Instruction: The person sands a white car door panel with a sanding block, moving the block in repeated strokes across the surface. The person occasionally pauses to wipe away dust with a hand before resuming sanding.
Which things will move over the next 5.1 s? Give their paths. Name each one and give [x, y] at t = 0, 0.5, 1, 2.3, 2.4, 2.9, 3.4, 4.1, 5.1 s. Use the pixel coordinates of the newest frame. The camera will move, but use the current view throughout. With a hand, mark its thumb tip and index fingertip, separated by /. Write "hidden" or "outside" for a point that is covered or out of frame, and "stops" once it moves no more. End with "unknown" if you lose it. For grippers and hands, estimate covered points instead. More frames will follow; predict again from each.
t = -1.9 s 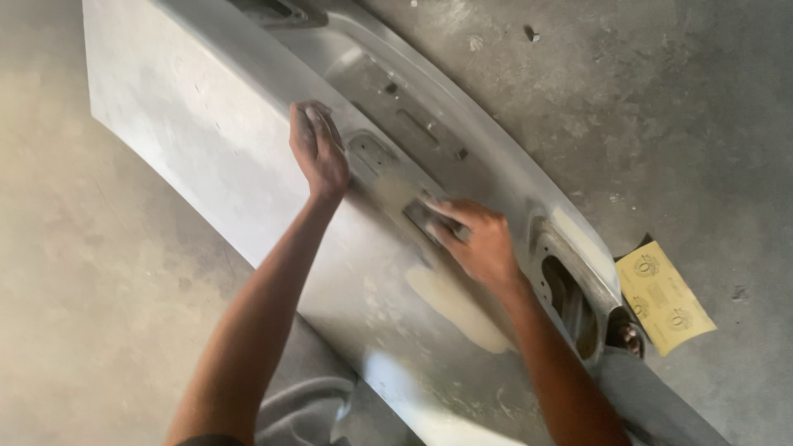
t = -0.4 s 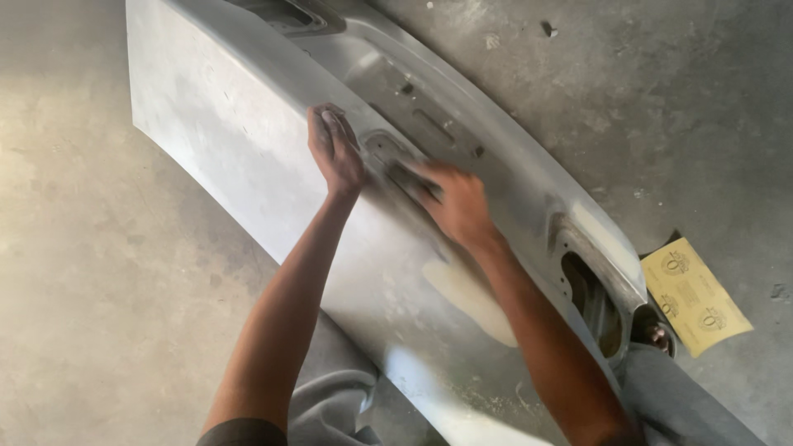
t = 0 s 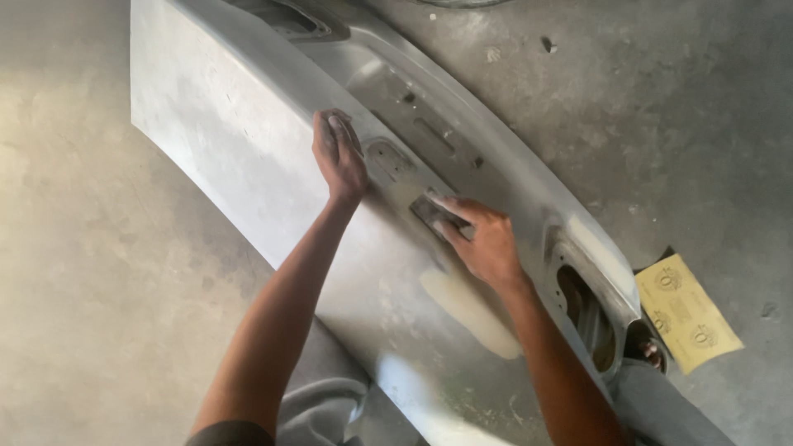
gray sanding block: [434, 214] [390, 169] [683, 223] [747, 439] [738, 436] outside outside outside outside
left hand: [330, 116]/[347, 123] [331, 117]/[348, 123] [364, 163]/[385, 161] [350, 174]/[370, 167] [350, 176]/[372, 168] [392, 207]/[376, 203] [439, 230]/[426, 220] [442, 228]/[422, 197] [430, 216]/[411, 201]
right hand: [417, 207]/[414, 178] [415, 197]/[413, 169] [686, 251]/[696, 217] outside/[757, 424] outside/[754, 424] outside/[757, 440] outside/[775, 427] outside/[779, 440] outside/[758, 430]

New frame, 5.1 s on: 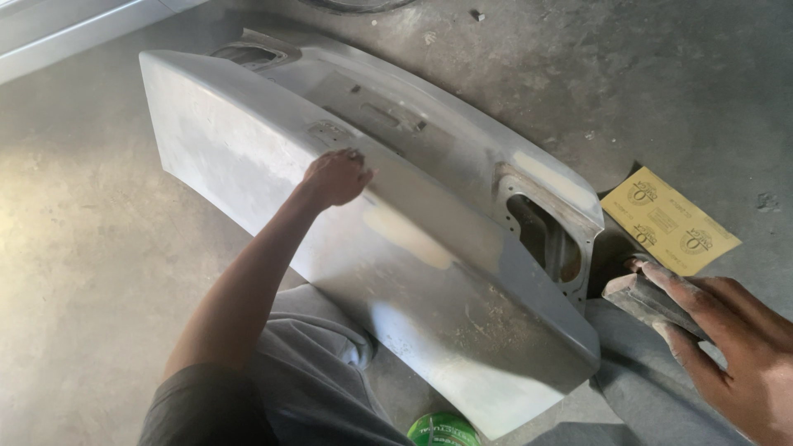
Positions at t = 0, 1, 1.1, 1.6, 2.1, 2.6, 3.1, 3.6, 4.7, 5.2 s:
gray sanding block: [644, 304] [373, 150] [369, 161] [366, 172] [371, 176] [371, 166] [384, 158] [382, 153] [381, 196] [396, 197]
left hand: [374, 175]/[363, 169] [309, 103]/[321, 124] [309, 106]/[322, 126] [306, 108]/[319, 126] stops
right hand: [665, 327]/[654, 272] [379, 165]/[374, 147] [373, 164]/[370, 152] [369, 168]/[372, 152] [375, 174]/[376, 160] [370, 170]/[374, 158] [375, 168]/[378, 154] [376, 169]/[381, 155] [377, 197]/[361, 183] [391, 200]/[374, 185]

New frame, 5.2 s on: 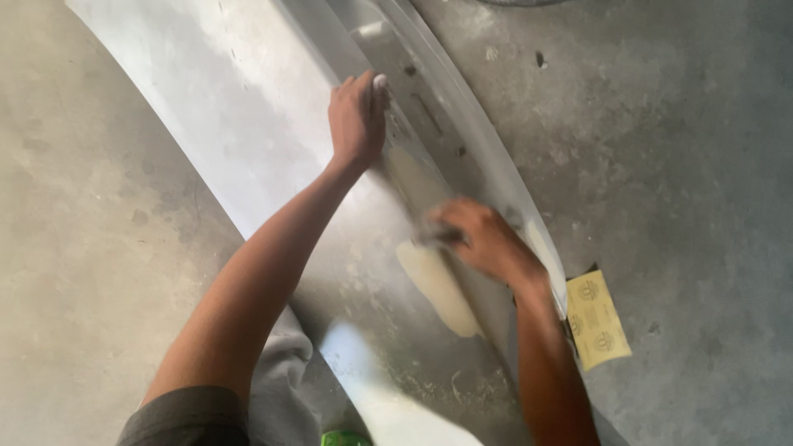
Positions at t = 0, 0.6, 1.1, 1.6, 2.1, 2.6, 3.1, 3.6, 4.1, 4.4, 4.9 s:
gray sanding block: [437, 233] [396, 138] [412, 161] [415, 167] [383, 128] [419, 190] [378, 122] [418, 183] [400, 148] [401, 151] [387, 131]
left hand: [380, 77]/[377, 93] [347, 72]/[354, 68] [347, 69]/[355, 69] [345, 72]/[353, 72] [337, 75]/[346, 71] stops
right hand: [429, 232]/[418, 208] [401, 159]/[407, 144] [400, 158]/[401, 140] [396, 159]/[399, 142] [390, 163]/[397, 155] [397, 170]/[399, 148] [383, 154]/[390, 147] [402, 170]/[407, 154] [400, 159]/[406, 150] [396, 160]/[404, 151] [390, 161]/[395, 148]

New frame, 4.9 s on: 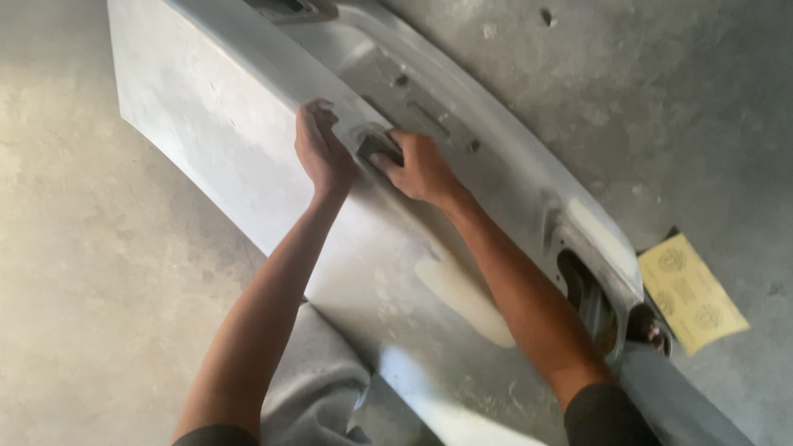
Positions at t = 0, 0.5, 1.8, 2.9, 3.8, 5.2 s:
gray sanding block: [378, 150] [421, 191] [407, 168] [388, 153] [372, 147] [392, 162]

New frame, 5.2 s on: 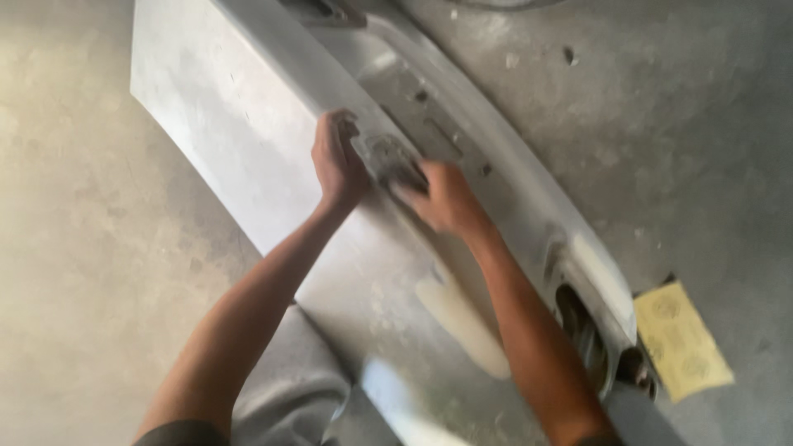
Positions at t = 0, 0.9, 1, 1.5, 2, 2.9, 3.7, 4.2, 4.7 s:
gray sanding block: [404, 176] [394, 162] [437, 220] [428, 201] [427, 184] [444, 220] [586, 286] [522, 272] [475, 241]
left hand: [337, 129]/[349, 118] [338, 130]/[351, 119] [339, 128]/[351, 118] [340, 126]/[349, 117] [338, 130]/[349, 118] [342, 131]/[355, 120] [373, 185]/[378, 174] [362, 177]/[384, 172] [372, 199]/[396, 192]
right hand: [396, 187]/[404, 176] [401, 194]/[407, 182] [412, 207]/[415, 191] [421, 205]/[427, 191] [417, 195]/[426, 184] [442, 234]/[445, 225] [589, 298]/[595, 280] [524, 274]/[532, 230] [470, 248]/[476, 205]

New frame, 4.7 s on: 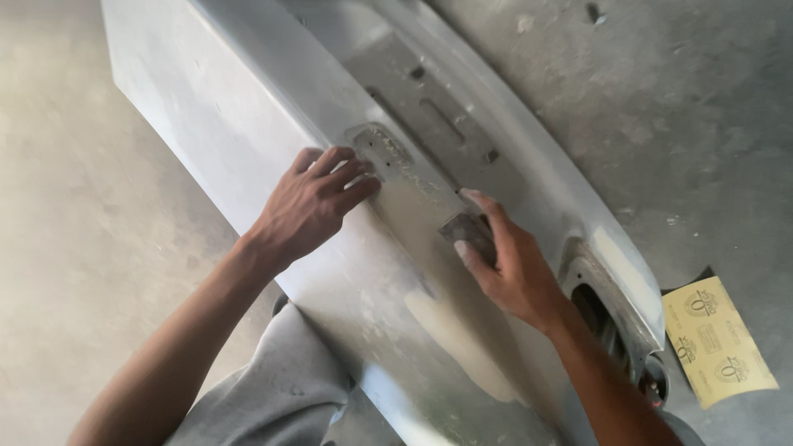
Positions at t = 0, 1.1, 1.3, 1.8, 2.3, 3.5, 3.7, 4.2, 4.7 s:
gray sanding block: [468, 237] [421, 218] [411, 209] [427, 211] [435, 208] [436, 197] [443, 204] [439, 204] [437, 199]
left hand: [350, 192]/[377, 183] [345, 176]/[351, 180] [350, 176]/[353, 177] [354, 175]/[353, 173] [363, 179]/[359, 173] [373, 174]/[366, 169] stops
right hand: [462, 246]/[470, 195] [416, 228]/[412, 191] [418, 226]/[412, 191] [426, 216]/[421, 184] [434, 211]/[429, 181] stops

